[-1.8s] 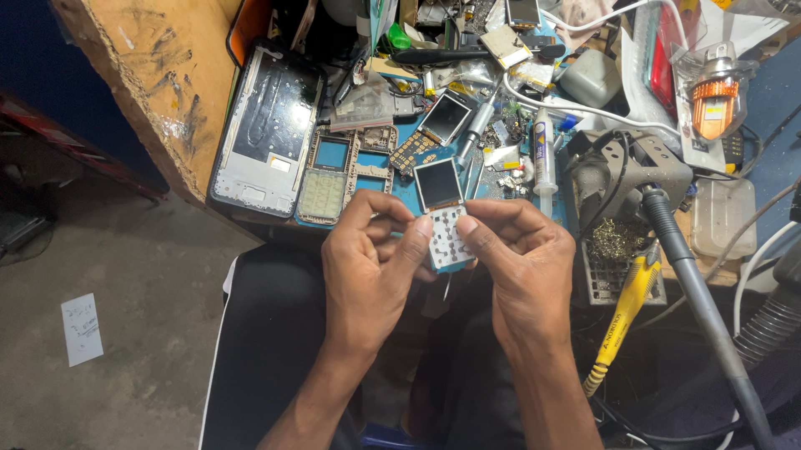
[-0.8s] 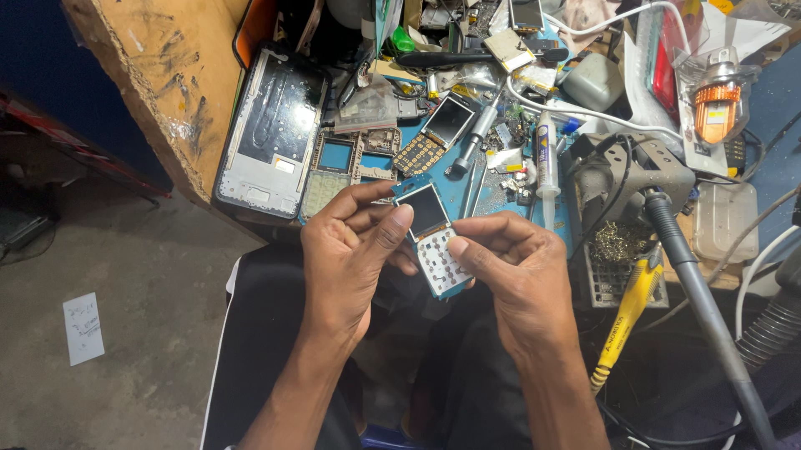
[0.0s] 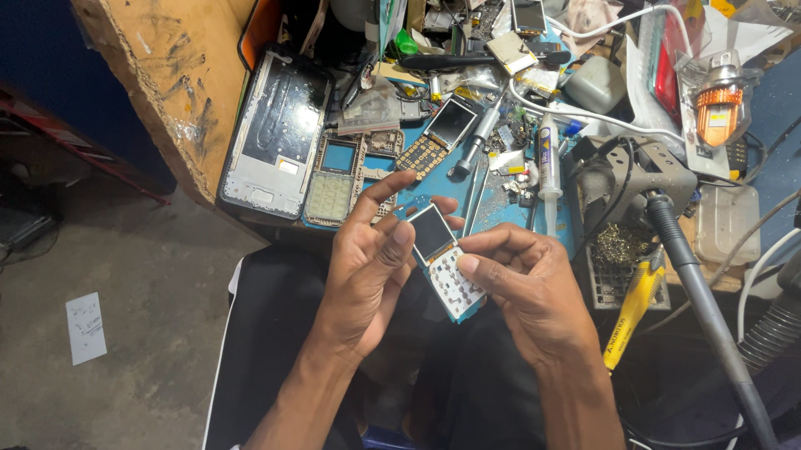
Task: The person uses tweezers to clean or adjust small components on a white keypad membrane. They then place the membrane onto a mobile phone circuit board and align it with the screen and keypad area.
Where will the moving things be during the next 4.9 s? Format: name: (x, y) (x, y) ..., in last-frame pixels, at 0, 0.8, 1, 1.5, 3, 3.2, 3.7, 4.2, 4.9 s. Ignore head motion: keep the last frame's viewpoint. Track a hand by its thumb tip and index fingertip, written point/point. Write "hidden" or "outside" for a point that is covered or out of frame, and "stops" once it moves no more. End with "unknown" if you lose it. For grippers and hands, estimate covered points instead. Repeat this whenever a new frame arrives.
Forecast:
blue phone circuit board with screen and white keypad membrane: (442, 259) (443, 261) (444, 255) (456, 241) (458, 226) (459, 226) (445, 223) (448, 223) (453, 218)
left hand: (404, 229)/(414, 176) (409, 233)/(415, 174) (399, 236)/(415, 176) (442, 250)/(409, 203) (446, 254)/(444, 232) (448, 257)/(443, 230) (434, 252)/(427, 224) (431, 249)/(431, 223) (440, 258)/(440, 262)
right hand: (467, 264)/(464, 248) (467, 266)/(463, 250) (472, 260)/(468, 244) (479, 248)/(479, 234) (478, 237)/(485, 221) (478, 236)/(486, 221) (470, 240)/(471, 226) (470, 243)/(474, 224) (475, 240)/(480, 222)

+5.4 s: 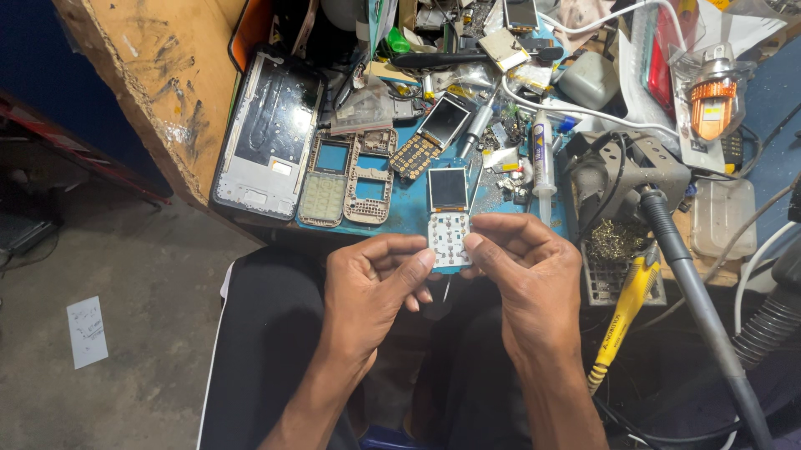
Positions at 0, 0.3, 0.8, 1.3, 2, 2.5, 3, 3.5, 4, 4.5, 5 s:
blue phone circuit board with screen and white keypad membrane: (448, 217) (447, 219) (424, 241) (415, 238) (410, 229) (431, 216) (430, 212) (429, 214) (432, 220) (434, 220) (438, 217)
left hand: (431, 258)/(433, 247) (423, 248)/(431, 248) (388, 224)/(410, 194) (392, 227)/(401, 173) (396, 211)/(378, 177) (405, 208)/(396, 182) (402, 198)/(398, 178) (402, 199)/(398, 176) (408, 201)/(402, 180) (415, 199)/(410, 179) (417, 193)/(416, 173)
right hand: (470, 239)/(474, 221) (470, 241)/(476, 218) (454, 259)/(455, 237) (450, 255)/(439, 244) (417, 262)/(431, 236) (456, 251)/(453, 230) (465, 240)/(452, 221) (466, 241)/(453, 225) (454, 245)/(452, 220) (453, 234)/(459, 205) (453, 226)/(459, 198)

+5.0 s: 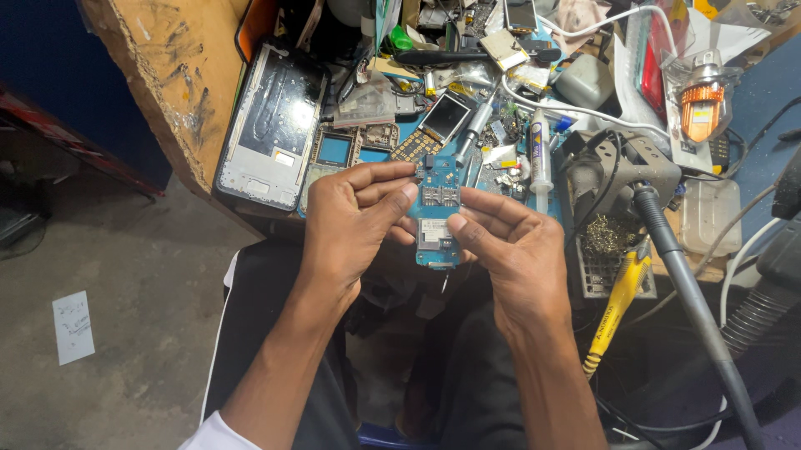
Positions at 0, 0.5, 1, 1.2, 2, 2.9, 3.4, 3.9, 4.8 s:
left hand: (419, 187)/(417, 168) (413, 222)/(412, 204) (412, 236)/(417, 221) (411, 238)/(416, 222) (409, 237)/(405, 230) (409, 235)/(397, 237) (402, 234)/(394, 226) (403, 240)/(392, 224) (407, 244)/(391, 224)
right hand: (452, 220)/(457, 194) (455, 211)/(467, 183) (444, 208)/(461, 177) (441, 210)/(458, 175) (456, 216)/(474, 188) (421, 304)/(442, 239) (409, 303)/(441, 238) (409, 303)/(447, 231) (446, 256)/(475, 229)

